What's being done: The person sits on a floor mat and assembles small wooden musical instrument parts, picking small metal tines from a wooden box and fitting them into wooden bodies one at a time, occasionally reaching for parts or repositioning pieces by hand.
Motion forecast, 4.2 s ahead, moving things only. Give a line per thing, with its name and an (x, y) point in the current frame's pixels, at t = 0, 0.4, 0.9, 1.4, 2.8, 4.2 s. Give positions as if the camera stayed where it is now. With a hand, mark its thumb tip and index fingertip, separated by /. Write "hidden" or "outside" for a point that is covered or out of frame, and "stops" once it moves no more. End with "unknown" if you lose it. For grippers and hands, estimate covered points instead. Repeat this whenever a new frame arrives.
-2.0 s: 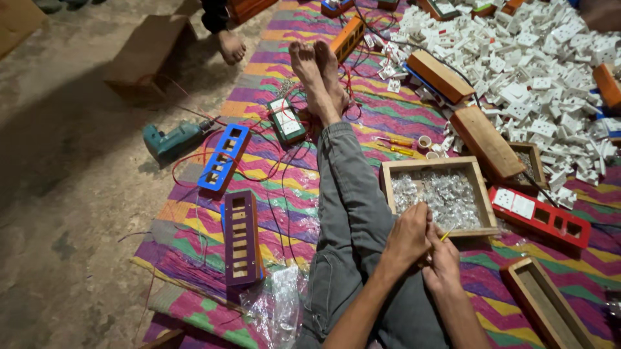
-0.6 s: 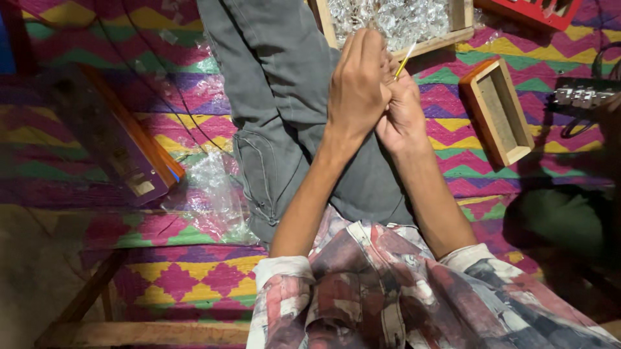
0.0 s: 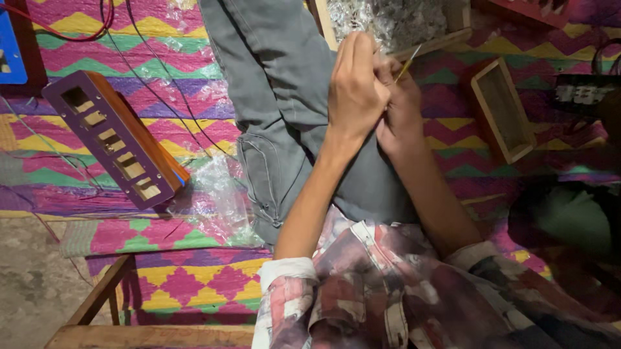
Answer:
small yellow screwdriver: (404, 68) (439, 40) (438, 17) outside hidden (443, 77)
small part in clear plastic wrap: hidden hidden hidden hidden (395, 44) (395, 60)
left hand: (377, 61)/(372, 51) (332, 63)/(331, 65) (165, 101)/(133, 91) (396, 28)/(378, 14) (386, 39)/(386, 30) (385, 58)/(382, 53)
right hand: (386, 65)/(379, 61) (418, 25)/(413, 30) (417, 3)/(411, 9) outside (400, 59)/(394, 46) (422, 71)/(415, 60)

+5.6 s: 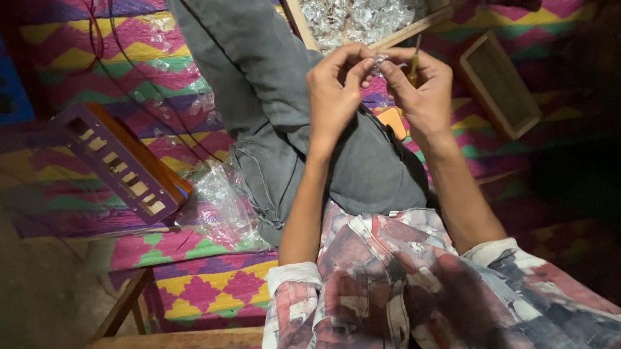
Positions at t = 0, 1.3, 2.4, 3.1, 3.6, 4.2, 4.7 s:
small yellow screwdriver: (414, 66) (382, 52) outside (400, 28) (404, 28) hidden hidden
small part in clear plastic wrap: (377, 64) (358, 57) hidden hidden hidden hidden hidden
small part in clear plastic wrap: hidden hidden (365, 28) (371, 17) (375, 16) (367, 19) (372, 33)
left hand: (368, 58)/(369, 54) (351, 58)/(346, 52) (357, 50)/(340, 30) (365, 18)/(362, 16) (366, 23)/(363, 19) (358, 23)/(355, 18) (357, 38)/(360, 20)
right hand: (383, 64)/(382, 55) (386, 9)/(367, 7) outside (375, 22)/(376, 15) (379, 19)/(384, 25) (377, 46)/(375, 26) (375, 44)/(379, 45)

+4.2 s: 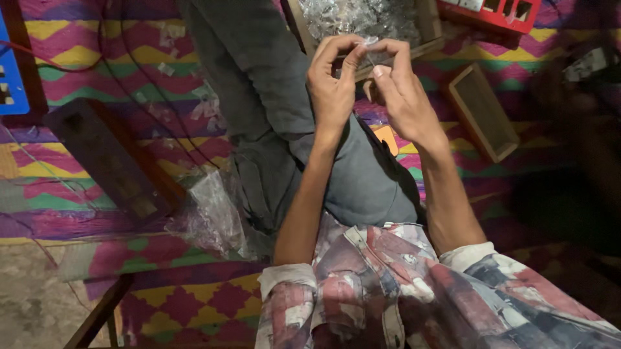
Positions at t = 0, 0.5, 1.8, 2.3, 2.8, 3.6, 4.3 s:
small yellow screwdriver: hidden hidden (421, 62) (417, 70) (413, 79) (398, 83) (401, 77)
small part in clear plastic wrap: (370, 45) (373, 57) (388, 56) (384, 54) (380, 65) (375, 77) (380, 74)
left hand: (361, 47)/(359, 43) (360, 60)/(363, 45) (382, 60)/(382, 54) (374, 56)/(385, 52) (373, 67)/(375, 66) (375, 88)/(368, 75) (380, 73)/(372, 73)
right hand: (378, 69)/(376, 51) (375, 67)/(379, 68) (400, 48)/(402, 46) (468, 78)/(470, 71) (387, 69)/(381, 59) (385, 75)/(376, 79) (394, 69)/(380, 78)

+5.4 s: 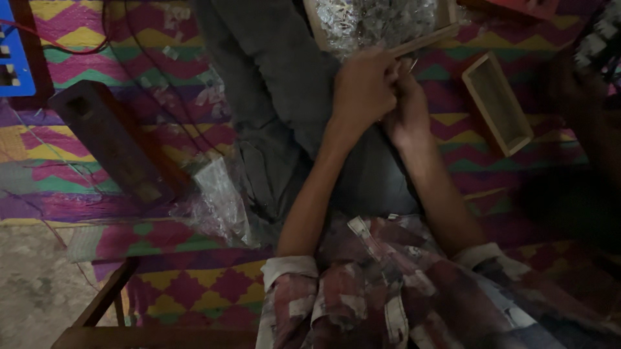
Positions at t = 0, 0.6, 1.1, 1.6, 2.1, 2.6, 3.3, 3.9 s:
small yellow screwdriver: (409, 70) (421, 71) (410, 61) (399, 51) (402, 83) hidden hidden hidden
left hand: (387, 80)/(387, 74) (394, 62)/(393, 55) (389, 76)/(387, 67) (389, 64)/(389, 56) (239, 72)/(302, 73) (404, 62)/(385, 70) (387, 48)/(382, 34) (377, 46)/(379, 39)
right hand: (410, 64)/(390, 66) (412, 60)/(397, 68) (411, 61)/(390, 58) (419, 6)/(401, 4) (413, 50)/(400, 41) (364, 20)/(373, 6) (397, 40)/(395, 40) (396, 60)/(392, 47)

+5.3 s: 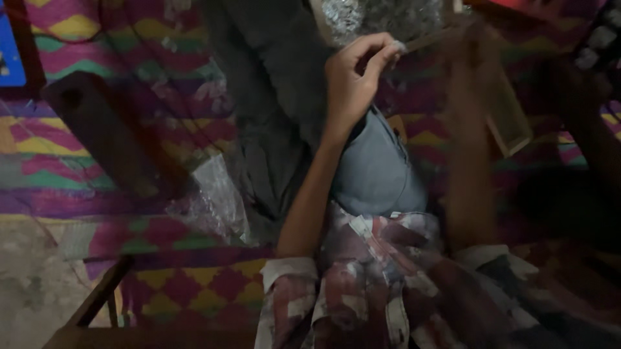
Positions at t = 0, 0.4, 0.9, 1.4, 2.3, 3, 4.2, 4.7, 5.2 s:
small yellow screwdriver: hidden (426, 65) hidden hidden hidden hidden (404, 51) hidden hidden
small part in clear plastic wrap: (399, 47) (397, 51) (397, 81) (391, 57) (382, 48) (385, 29) (383, 15) hidden hidden
left hand: (389, 46)/(391, 46) (390, 53)/(388, 49) (391, 81)/(397, 82) (381, 62)/(389, 54) (377, 49)/(376, 49) (385, 31)/(383, 9) (372, 20)/(368, 23) (119, 90)/(91, 96) (352, 11)/outside
right hand: (461, 35)/(465, 24) (400, 49)/(403, 45) (511, 13)/(517, 17) (455, 75)/(469, 71) (391, 59)/(387, 53) (388, 35)/(386, 25) (388, 45)/(384, 38) (387, 49)/(390, 47) (380, 3)/outside

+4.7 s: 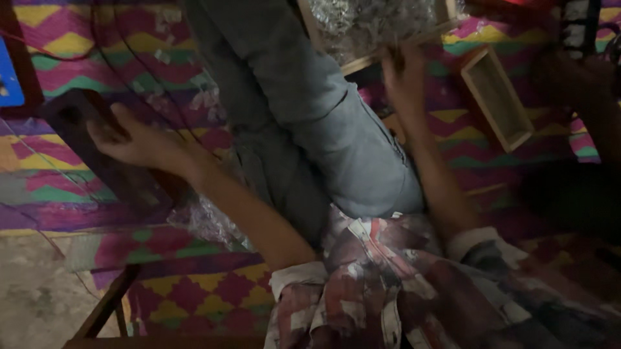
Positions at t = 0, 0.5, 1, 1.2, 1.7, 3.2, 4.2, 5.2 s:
small yellow screwdriver: hidden hidden hidden (422, 29) hidden hidden (412, 50) (410, 52)
small part in clear plastic wrap: hidden hidden (388, 18) (388, 26) (398, 27) hidden (381, 43) (381, 37)
left hand: (114, 104)/(87, 110) (341, 13)/outside (382, 27)/(379, 22) (376, 25)/(377, 21) (391, 24)/(391, 15) (395, 16)/(403, 3) (375, 47)/(377, 44) (373, 46)/(362, 28)
right hand: (381, 47)/(385, 46) (371, 1)/outside (395, 20)/(395, 12) (393, 29)/(398, 8) (407, 24)/(402, 22) (425, 2)/(406, 1) (398, 45)/(390, 49) (393, 50)/(387, 50)

